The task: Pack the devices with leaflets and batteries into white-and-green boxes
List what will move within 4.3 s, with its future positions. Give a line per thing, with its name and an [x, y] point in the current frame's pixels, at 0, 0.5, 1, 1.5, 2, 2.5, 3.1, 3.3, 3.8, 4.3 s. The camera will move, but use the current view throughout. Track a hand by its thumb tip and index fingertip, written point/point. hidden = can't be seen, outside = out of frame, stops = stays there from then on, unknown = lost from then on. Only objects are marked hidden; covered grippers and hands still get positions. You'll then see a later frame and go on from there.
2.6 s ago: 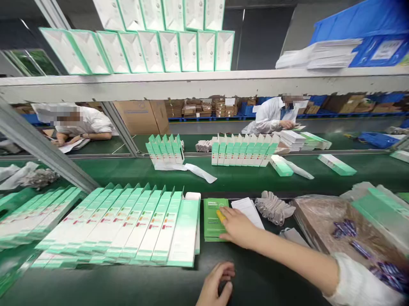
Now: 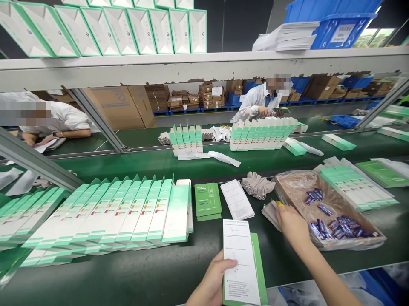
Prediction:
green leaflet: [257, 268] [226, 231] [224, 245] [238, 222] [239, 223] [269, 277] [261, 291] [259, 283] [214, 247] [235, 237]
white instruction leaflet: [240, 260] [240, 247] [243, 263] [228, 218] [229, 218] [258, 273] [249, 281] [245, 278] [226, 261] [230, 279]
grey fabric pouch: [273, 212] [241, 245] [242, 251] [229, 232] [230, 234] [250, 272] [241, 287] [239, 281] [227, 251] hidden
device in white sleeve: [224, 158] [224, 158] [224, 158] [231, 148] [258, 146] [233, 238] [219, 264] [215, 261] [216, 262] [218, 263]
left hand: [237, 264]/[240, 250] [232, 230]/[236, 226] [235, 235]/[235, 220] [227, 221]/[224, 216] [226, 223]/[225, 217] [247, 283]/[261, 256] [242, 290]/[255, 277] [242, 282]/[251, 272] [228, 236]/[225, 228] [229, 243]/[225, 221]
right hand: [281, 211]/[280, 212] [242, 234]/[241, 222] [238, 230]/[227, 215] [232, 154]/[232, 148] [258, 131]/[259, 133] [233, 194]/[238, 190] [232, 224]/[231, 221] [231, 226]/[227, 225] [232, 226]/[230, 229] [231, 227]/[234, 205]

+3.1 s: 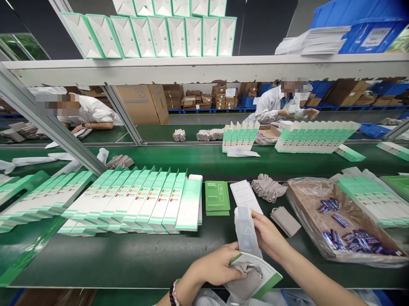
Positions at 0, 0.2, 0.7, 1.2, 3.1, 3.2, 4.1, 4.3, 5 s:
green leaflet: [268, 283] [266, 276] [223, 238] [244, 231] [248, 235] [250, 233] [286, 222] [296, 218] [274, 218]
white instruction leaflet: [256, 274] [252, 271] [234, 253] [237, 269] [233, 261] [235, 259] [268, 248] [275, 233] [271, 237]
grey fabric pouch: [247, 279] [245, 273] [235, 244] hidden hidden hidden hidden hidden hidden
device in white sleeve: [247, 232] [245, 226] [246, 227] [243, 234] [249, 250] [250, 248] [287, 235] [301, 234] [286, 220]
white-and-green box: hidden hidden hidden hidden hidden hidden [239, 238] [239, 235] [246, 240]
left hand: [249, 279]/[262, 270] [249, 273]/[258, 265] [237, 230]/[234, 223] [239, 236]/[235, 216] unknown
right hand: [243, 219]/[241, 216] [242, 220]/[237, 219] [242, 220]/[240, 224] [241, 222]/[244, 203] [252, 224]/[256, 209] [255, 222]/[259, 207] [284, 213]/[286, 202] [306, 207]/[305, 200] [277, 211]/[287, 201]

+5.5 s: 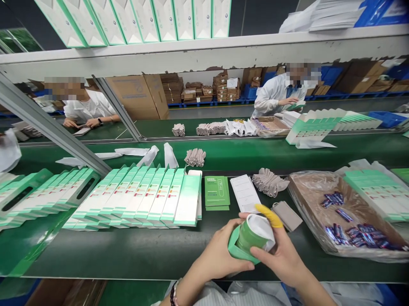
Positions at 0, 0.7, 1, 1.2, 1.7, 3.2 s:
green leaflet: [251, 237] [237, 242] hidden hidden hidden hidden
device in white sleeve: [260, 229] [239, 236] [242, 243] [242, 244] [240, 238] hidden
white-and-green box: [240, 247] [240, 235] [242, 241] [244, 244] [241, 237] [243, 237]
left hand: [256, 271]/[244, 224] [254, 250]/[241, 226] [251, 256]/[236, 225] [247, 259]/[236, 224] [248, 252]/[238, 227] [241, 249]/[244, 243]
right hand: [254, 240]/[257, 206] [244, 247]/[235, 232] [272, 242]/[265, 220] [326, 207]/[319, 194] unknown

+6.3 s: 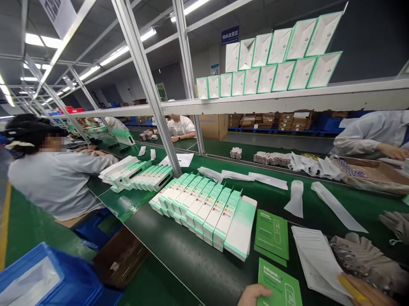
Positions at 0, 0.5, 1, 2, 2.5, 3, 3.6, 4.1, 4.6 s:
green leaflet: [290, 269] [305, 285] outside outside [288, 291] [302, 285] [318, 278] [317, 266] [317, 280]
white instruction leaflet: [307, 269] [285, 289] outside outside outside [305, 302] [296, 278] [296, 252] [294, 260]
grey fabric pouch: outside outside outside outside outside [305, 284] [296, 268] [297, 268] [292, 276]
device in white sleeve: [211, 174] [211, 174] [211, 174] [211, 174] [211, 174] [211, 174] [258, 178] [264, 177] [293, 201]

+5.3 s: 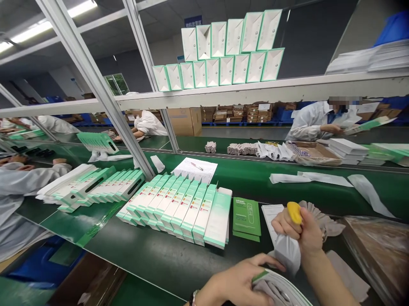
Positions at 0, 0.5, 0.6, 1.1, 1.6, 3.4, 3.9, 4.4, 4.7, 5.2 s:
green leaflet: [262, 275] outside outside outside [257, 247] hidden hidden [247, 297] stops
white instruction leaflet: [284, 289] outside outside [289, 305] [256, 247] hidden hidden hidden hidden [221, 276]
grey fabric pouch: [272, 295] outside outside [284, 304] hidden hidden hidden hidden hidden hidden
device in white sleeve: [286, 251] [301, 271] [294, 268] [293, 248] [280, 273] hidden hidden [249, 272] stops
printed paper form: [195, 170] [195, 170] [195, 170] [195, 170] [195, 170] [195, 170] [244, 144] [307, 194] outside outside
pink pen: [197, 166] [197, 166] [197, 166] [197, 166] [197, 166] [251, 153] [261, 160] [377, 166] outside outside
left hand: [274, 301]/[289, 288] outside outside [284, 301]/[297, 296] [273, 255]/[270, 241] unknown
right hand: [305, 208]/[305, 230] [283, 215]/[286, 227] [279, 225]/[278, 230] [292, 246]/[284, 228] [278, 251]/[275, 237] [243, 166]/[244, 162] [256, 166]/[258, 163] [349, 171]/[348, 167] outside [384, 305]/[376, 290]

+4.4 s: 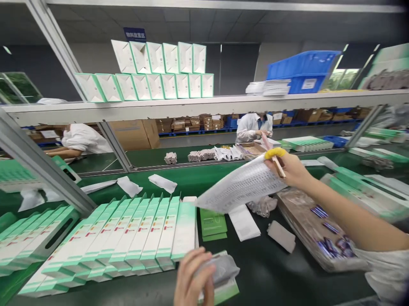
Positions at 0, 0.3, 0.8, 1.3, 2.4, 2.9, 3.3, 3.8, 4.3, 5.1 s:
printed paper form: [242, 185] hidden [286, 301] [280, 273] [282, 263] [290, 270] [285, 284] [289, 297] [275, 284] [271, 281]
pink pen: [273, 156] hidden outside [326, 289] [329, 277] [332, 278] [331, 283] [333, 294] outside [303, 258]
left hand: [203, 271]/[210, 261] [235, 274]/[223, 232] outside/[244, 293] outside/[246, 295] outside [235, 262]/[233, 261] unknown
right hand: [266, 162]/[265, 159] [306, 193]/[305, 194] [299, 248]/[294, 240] [311, 296]/[313, 289] [320, 287]/[319, 282] [320, 292]/[321, 288] [324, 301]/[321, 292] outside/[323, 301] outside/[327, 291] [287, 264]/[294, 272]

